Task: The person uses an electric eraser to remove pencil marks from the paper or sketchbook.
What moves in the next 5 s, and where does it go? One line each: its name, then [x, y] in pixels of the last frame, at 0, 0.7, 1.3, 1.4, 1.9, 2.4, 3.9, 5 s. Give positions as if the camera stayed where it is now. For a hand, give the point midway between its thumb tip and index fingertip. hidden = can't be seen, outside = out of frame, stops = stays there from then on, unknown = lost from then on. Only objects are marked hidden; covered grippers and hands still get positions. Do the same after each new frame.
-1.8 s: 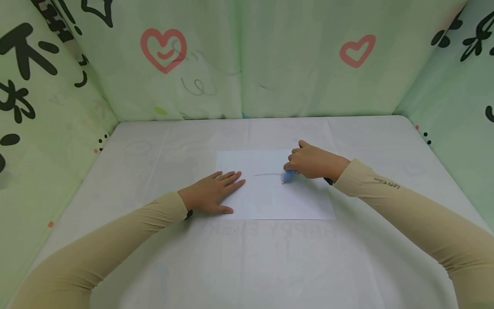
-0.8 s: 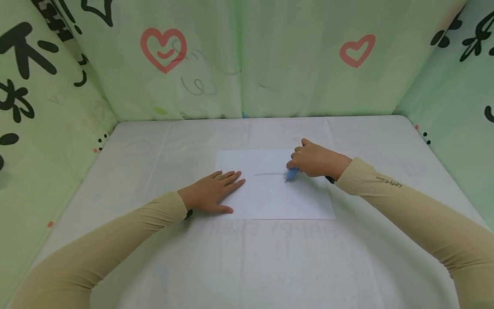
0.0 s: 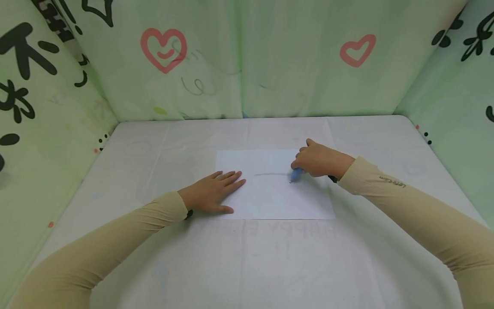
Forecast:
blue electric eraser: [296, 174] [299, 173] [302, 172] [303, 173] [304, 170] [308, 166] [306, 169] [306, 171]
right hand: [307, 171] [310, 171] [312, 171] [313, 171] [316, 168] [320, 163] [319, 166] [318, 168]

